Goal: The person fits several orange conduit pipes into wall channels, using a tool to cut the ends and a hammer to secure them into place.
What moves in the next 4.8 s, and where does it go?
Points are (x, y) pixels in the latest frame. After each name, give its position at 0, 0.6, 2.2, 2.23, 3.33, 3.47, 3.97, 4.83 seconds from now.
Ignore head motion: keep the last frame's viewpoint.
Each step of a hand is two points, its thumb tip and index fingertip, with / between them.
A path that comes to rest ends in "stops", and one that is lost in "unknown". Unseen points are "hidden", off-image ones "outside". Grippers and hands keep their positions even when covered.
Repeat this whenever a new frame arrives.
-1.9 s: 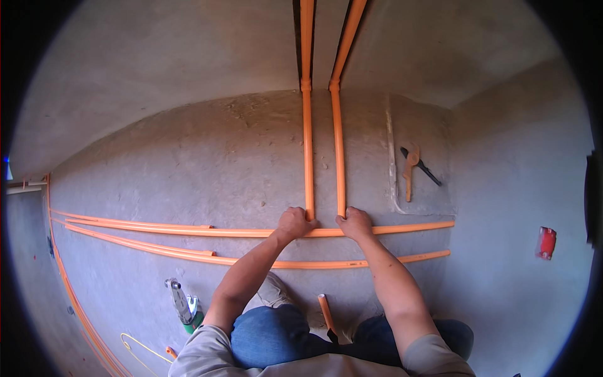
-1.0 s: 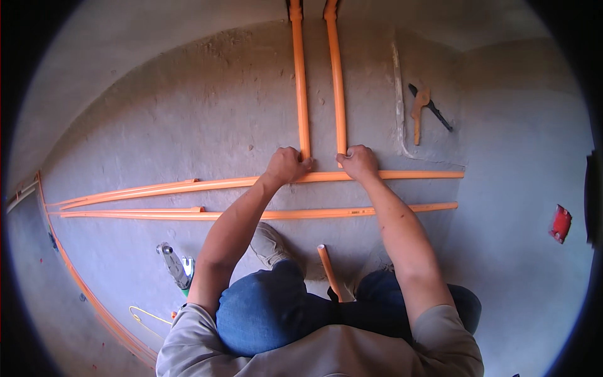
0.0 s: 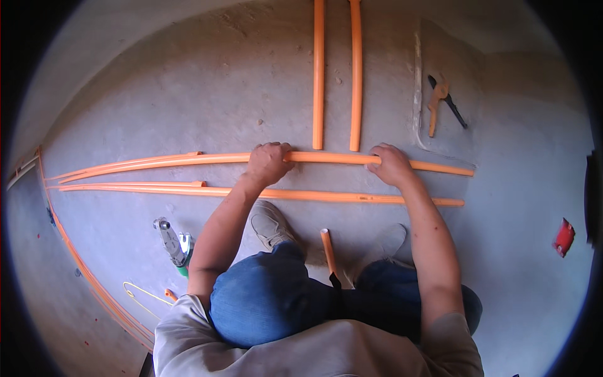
long orange pipe: (236, 157) (218, 159) (254, 152) (253, 153) (256, 154) (256, 154) (255, 153) (265, 155)
left hand: (290, 161)/(287, 150) (294, 164)/(292, 151) (349, 153)/(336, 148) (349, 152)/(336, 148) (353, 155)/(335, 148) (353, 155)/(336, 149) stops
right hand: (367, 163)/(373, 152) (364, 166)/(370, 155) (362, 156)/(371, 151) (362, 156)/(371, 151) (363, 157)/(371, 148) (363, 158)/(371, 149) (363, 158)/(371, 149) (427, 115)/(456, 98)

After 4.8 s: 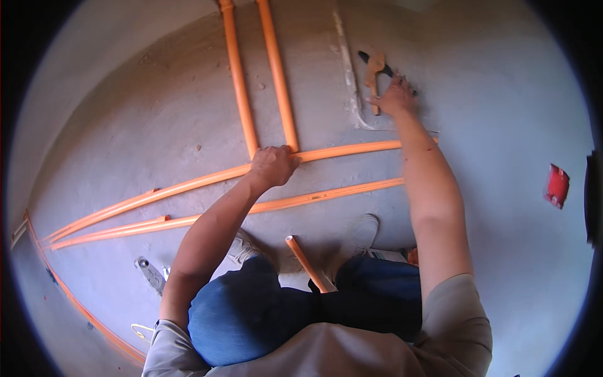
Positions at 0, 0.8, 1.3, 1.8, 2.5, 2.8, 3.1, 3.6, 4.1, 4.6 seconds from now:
long orange pipe: (215, 177) (209, 177) (204, 182) (200, 185) (199, 186) (200, 186) (199, 187) (194, 191) (136, 224) (97, 221)
orange and black pipe cutter: (378, 71) (324, 195) (311, 191) (308, 187) (308, 188) (308, 189) (309, 190) (311, 190) (327, 210) (311, 170)
left hand: (295, 157)/(283, 156) (297, 157)/(282, 157) (298, 158)/(282, 157) (298, 159)/(283, 159) (297, 158)/(285, 157) (296, 158)/(286, 157) (298, 157)/(287, 155) (302, 159)/(290, 156) (316, 187)/(312, 175) (259, 166)/(259, 157)
right hand: (368, 94)/(397, 67) (320, 210)/(326, 216) (303, 204)/(309, 209) (301, 200)/(308, 204) (298, 198)/(306, 197) (300, 202)/(304, 202) (301, 202)/(305, 201) (305, 204)/(309, 202) (319, 205)/(315, 199) (323, 183)/(323, 179)

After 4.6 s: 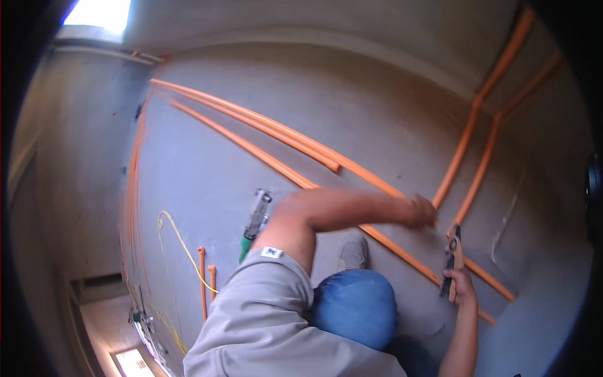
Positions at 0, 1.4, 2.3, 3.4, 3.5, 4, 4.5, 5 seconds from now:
long orange pipe: (300, 138) (294, 106) stops
orange and black pipe cutter: (455, 256) (468, 245) (468, 244) (467, 247) (467, 248) (478, 250) (494, 204) (490, 197)
left hand: (422, 225)/(424, 220) (437, 241)/(448, 228) (441, 247)/(443, 235) (433, 236)/(440, 226) (432, 237)/(438, 226) (428, 237)/(428, 230) (412, 236)/(405, 230) (413, 225)/(406, 222)
right hand: (446, 270)/(447, 268) (454, 249)/(466, 256) (457, 251)/(468, 255) (453, 253)/(465, 258) (453, 253)/(466, 259) (464, 255)/(478, 259) (480, 212)/(501, 215) (451, 249)/(459, 240)

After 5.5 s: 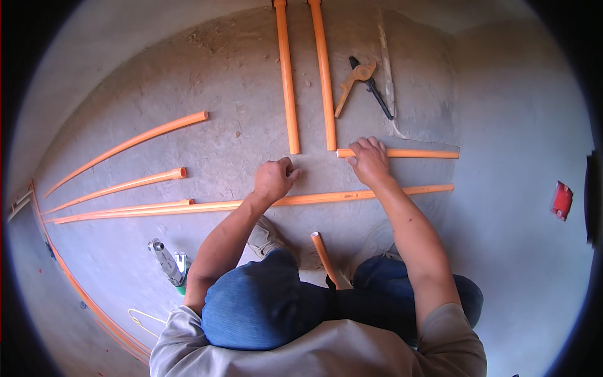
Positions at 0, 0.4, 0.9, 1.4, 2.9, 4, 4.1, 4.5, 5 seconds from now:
left hand: (298, 169)/(288, 170) (304, 182)/(296, 180) (309, 188)/(302, 186) stops

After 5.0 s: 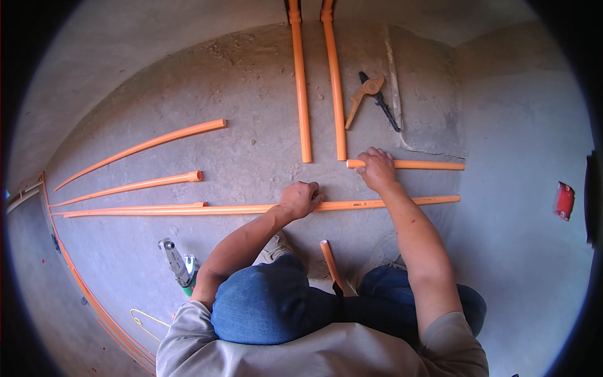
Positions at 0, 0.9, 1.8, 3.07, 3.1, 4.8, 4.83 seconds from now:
short orange pipe piece: (409, 164) (410, 166) (405, 165) (399, 173) stops
medium-length orange pipe: (333, 268) (333, 268) (333, 268) (339, 282) (338, 283) (273, 173) (271, 175)
left hand: (321, 195)/(312, 193) (316, 161)/(301, 160) (325, 192)/(316, 190) (301, 181)/(292, 184) (299, 184)/(290, 187) (293, 171)/(292, 170) (293, 173)/(293, 172)
right hand: (359, 168)/(361, 159) (360, 169)/(362, 160) (361, 170)/(363, 157) (329, 249)/(328, 248) (329, 249)/(329, 248) (356, 192)/(359, 180) (355, 193)/(358, 180)

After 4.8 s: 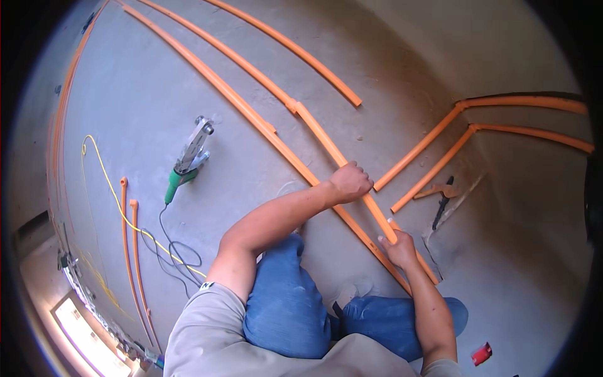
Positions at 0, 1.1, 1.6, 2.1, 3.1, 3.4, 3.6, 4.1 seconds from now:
medium-length orange pipe: (347, 170) (337, 175) (348, 177) (399, 247) (406, 176) (404, 176) (414, 185) (409, 187)
green-handled pipe welding tool: (187, 162) (187, 162) (187, 162) (187, 162) (191, 169) (200, 167) (199, 170) (195, 164)
left hand: (360, 185)/(359, 183) (349, 186)/(347, 184) (301, 135)/(301, 133) (352, 209)/(349, 207) (179, 210)/(169, 201) (184, 204)/(174, 195) (193, 196)/(184, 191) (197, 197)/(195, 198)
right hand: (381, 237)/(387, 230) (376, 236)/(385, 226) (383, 228)/(389, 226) (373, 235)/(380, 225) (393, 166)/(400, 153) (391, 159)/(399, 151) (404, 169)/(412, 164) (390, 164)/(401, 160)

